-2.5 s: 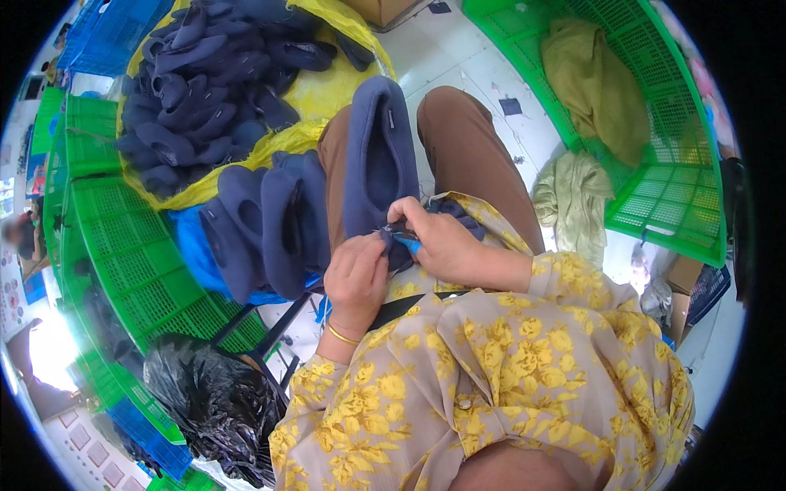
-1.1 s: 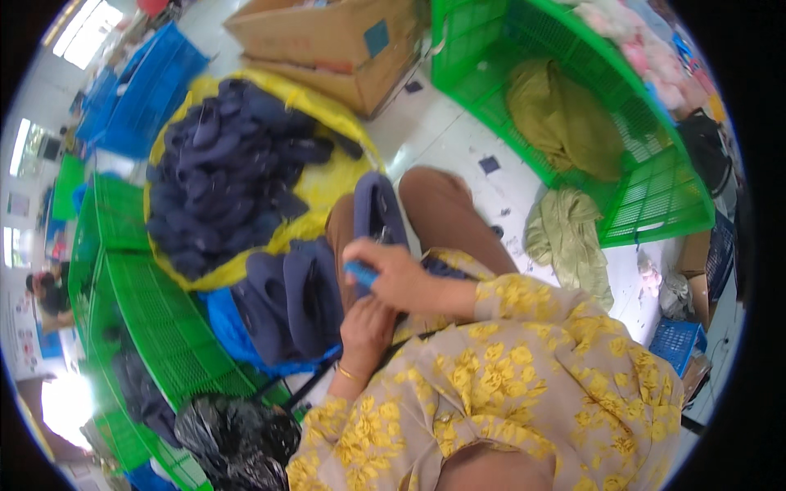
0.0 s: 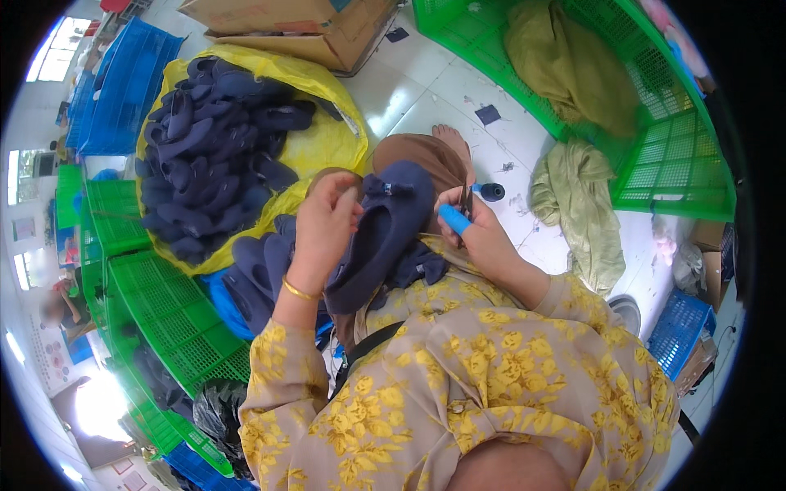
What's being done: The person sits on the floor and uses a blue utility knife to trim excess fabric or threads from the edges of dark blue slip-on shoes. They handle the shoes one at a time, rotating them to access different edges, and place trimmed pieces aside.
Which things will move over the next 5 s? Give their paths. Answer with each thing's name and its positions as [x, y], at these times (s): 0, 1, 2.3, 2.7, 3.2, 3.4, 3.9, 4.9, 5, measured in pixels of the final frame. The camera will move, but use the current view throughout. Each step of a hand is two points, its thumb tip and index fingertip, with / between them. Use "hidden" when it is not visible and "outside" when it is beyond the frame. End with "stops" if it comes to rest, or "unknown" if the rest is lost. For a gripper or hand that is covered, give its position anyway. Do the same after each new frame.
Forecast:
navy slipper with bow: [378, 236] [397, 234] [405, 225] [414, 215] [405, 227] [401, 231] stops
small dark thread snips: [467, 203] hidden hidden [493, 201] [439, 210] [435, 210] hidden hidden hidden
left hand: [357, 192]/[360, 187] [383, 189]/[380, 189] [387, 186]/[385, 192] [414, 205]/[404, 192] unknown
right hand: [442, 211]/[438, 210] [583, 210]/[583, 211] [455, 218]/[460, 215] [488, 204]/[482, 196] [428, 218]/[429, 217] [427, 217]/[427, 217] [427, 213]/[417, 208] [426, 221]/[418, 208] [425, 220]/[420, 209]

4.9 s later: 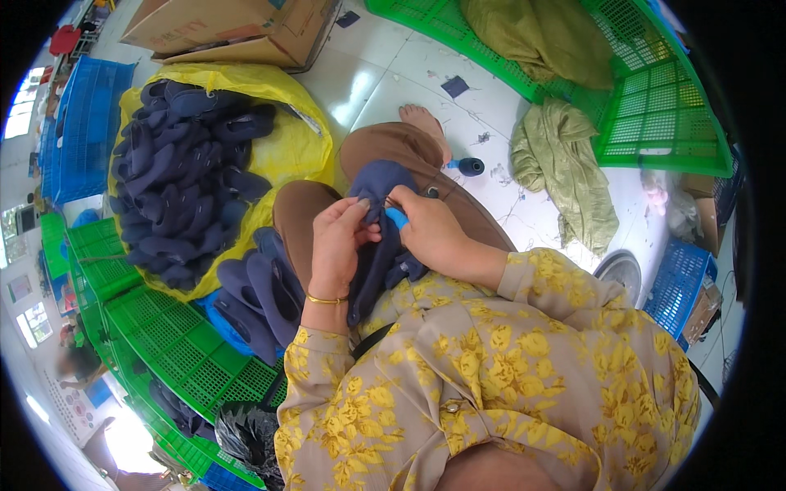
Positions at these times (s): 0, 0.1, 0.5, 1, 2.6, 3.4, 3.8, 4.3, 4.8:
navy slipper with bow: [377, 233] [376, 233] [376, 234] [374, 244] [395, 212] [389, 226] [374, 246] [383, 229] [385, 228]
small dark thread snips: hidden hidden hidden hidden hidden hidden [401, 212] [479, 142] [581, 174]
left hand: [363, 201]/[368, 204] [362, 201]/[368, 203] [364, 202]/[369, 202] [369, 207]/[375, 201] [376, 196]/[372, 195] [383, 216]/[381, 217] [370, 222]/[373, 220] [356, 209]/[360, 207] [365, 205]/[355, 214]
right hand: [404, 218]/[394, 205] [403, 216]/[395, 206] [400, 212]/[398, 204] [385, 207]/[382, 189] unknown

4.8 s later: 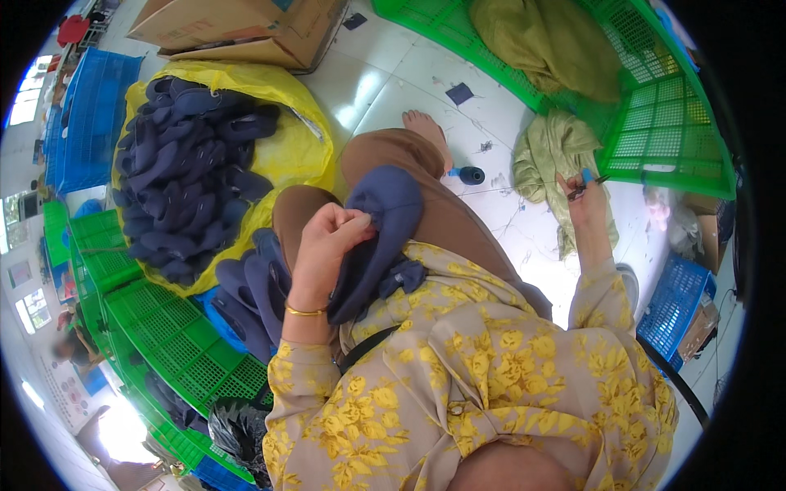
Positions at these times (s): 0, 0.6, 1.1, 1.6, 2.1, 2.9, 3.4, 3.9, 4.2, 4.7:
navy slipper with bow: [378, 239] [390, 228] [390, 222] [383, 215] [380, 241] [387, 226] [385, 225] [391, 220] [394, 216] [378, 235]
small dark thread snips: [581, 189] [661, 181] [450, 206] [430, 207] [409, 208] [503, 164] [590, 155] [615, 148] [673, 159] [399, 218]
left hand: [360, 216]/[350, 225] [377, 215]/[363, 221] [373, 215]/[367, 212] [381, 235]/[379, 234] [375, 227]/[378, 228] [370, 210]/[374, 214] [368, 207]/[371, 211] [379, 211]/[380, 204] [387, 211]/[386, 207] [369, 206]/[369, 210]
right hand: [584, 170]/[582, 172] [669, 163]/[669, 165] [428, 214]/[429, 208] [438, 220]/[416, 201] [415, 219]/[392, 212] [505, 137]/[502, 133] [598, 137]/[595, 136] [622, 130]/[619, 127] [680, 143]/[678, 134] [414, 227]/[416, 209]

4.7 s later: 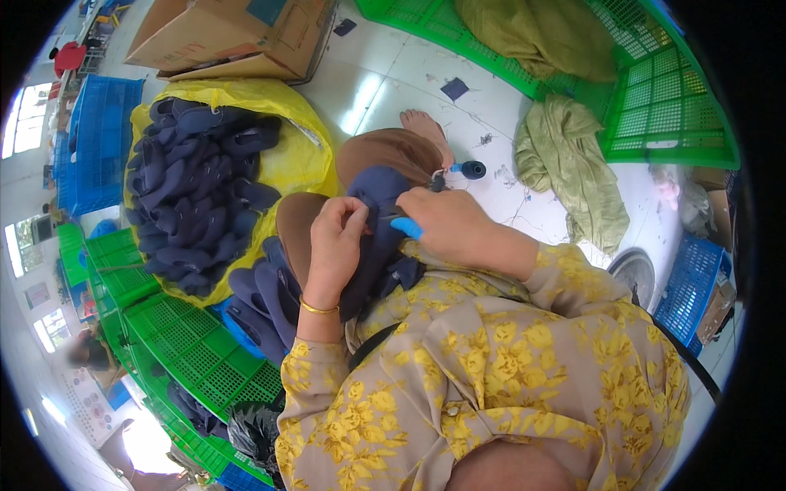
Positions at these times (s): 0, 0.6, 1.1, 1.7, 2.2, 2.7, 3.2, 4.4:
navy slipper with bow: [375, 236] [374, 242] [367, 241] [351, 244] [222, 296] hidden hidden hidden
navy slipper: [278, 302] [278, 302] [278, 302] [278, 302] [278, 302] [278, 302] [246, 298] [333, 227]
small dark thread snips: [393, 217] [383, 211] [404, 217] [439, 206] [448, 196] [486, 148] hidden [449, 232]
left hand: [364, 208]/[364, 212] [364, 207]/[366, 209] [351, 204]/[348, 202] [332, 251]/[331, 244] [203, 334]/[200, 325] [267, 311]/[254, 312] [251, 305]/[251, 292] [395, 294]/[386, 269]
right hand: [409, 225]/[409, 207] [408, 227]/[402, 208] [411, 221]/[393, 207] [429, 216]/[433, 206] [432, 200]/[435, 196] [474, 152]/[468, 152] [667, 103]/[670, 88] [429, 259]/[427, 252]

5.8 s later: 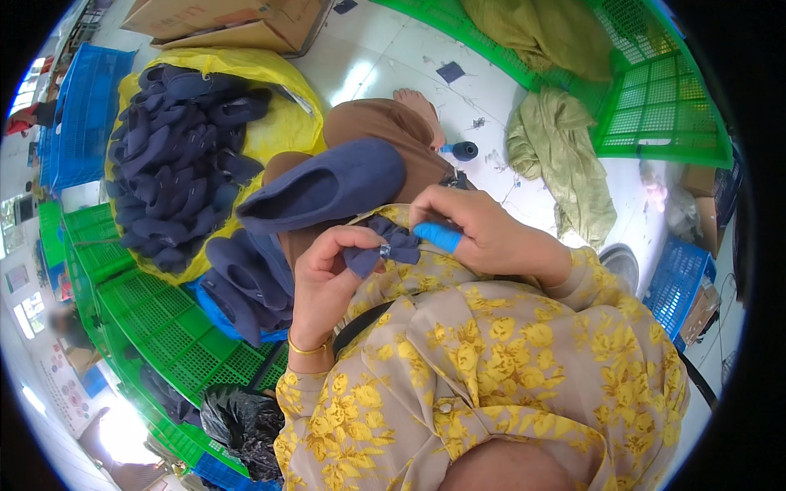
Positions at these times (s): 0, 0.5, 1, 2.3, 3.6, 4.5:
small dark thread snips: [445, 223] [444, 243] [442, 277] [436, 288] [427, 257] [429, 247]
navy fabric bow: [383, 252] [385, 261] [379, 285] [386, 291] [401, 274] [404, 269]
sewing needle with thread: hidden [403, 243] [397, 274] [393, 285] hidden hidden
left hand: [376, 256]/[370, 240] [377, 268]/[378, 254] [373, 284]/[360, 276] [381, 289]/[365, 282] [397, 278]/[392, 264] [398, 268]/[397, 257]
right hand: [430, 237]/[416, 221] [444, 245]/[410, 237] [441, 271]/[410, 270] [439, 278]/[406, 283] [412, 269]/[407, 266] [415, 262]/[411, 258]

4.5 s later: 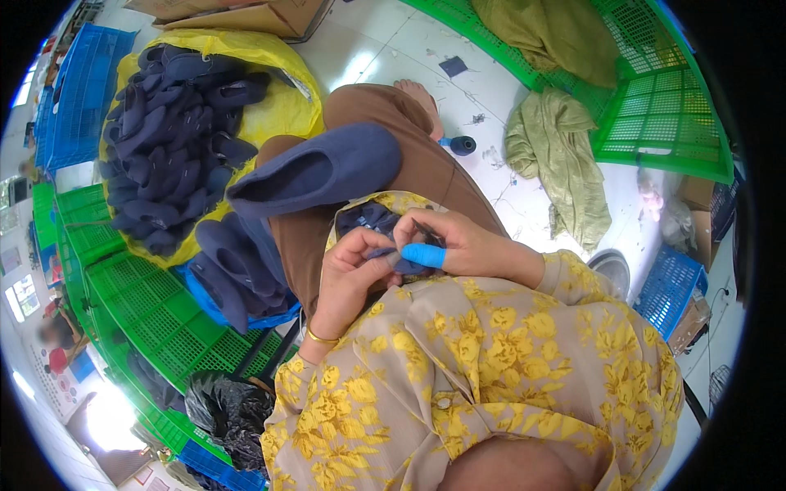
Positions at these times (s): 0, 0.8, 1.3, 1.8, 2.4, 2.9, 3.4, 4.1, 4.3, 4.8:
navy slipper: [317, 169] [317, 169] [317, 169] [308, 185] [324, 196] [323, 194] [327, 189] [340, 183] stops
small dark thread snips: [425, 237] [697, 84] [446, 212] [405, 165] [402, 167] [399, 171] [395, 180] [403, 195] [402, 196] [390, 195]
navy fabric bow: [398, 258] [370, 237] [410, 216] [368, 164] [364, 172] [363, 173] [367, 184] [361, 197] stops
left hand: [392, 256]/[391, 246] [377, 236]/[382, 230] [400, 218]/[404, 209] [349, 198]/[329, 161] [352, 187]/[350, 182] [341, 182]/[348, 183] [360, 175]/[354, 191] [351, 188]/[348, 197] [349, 190]/[344, 198] [351, 193]/[352, 195]

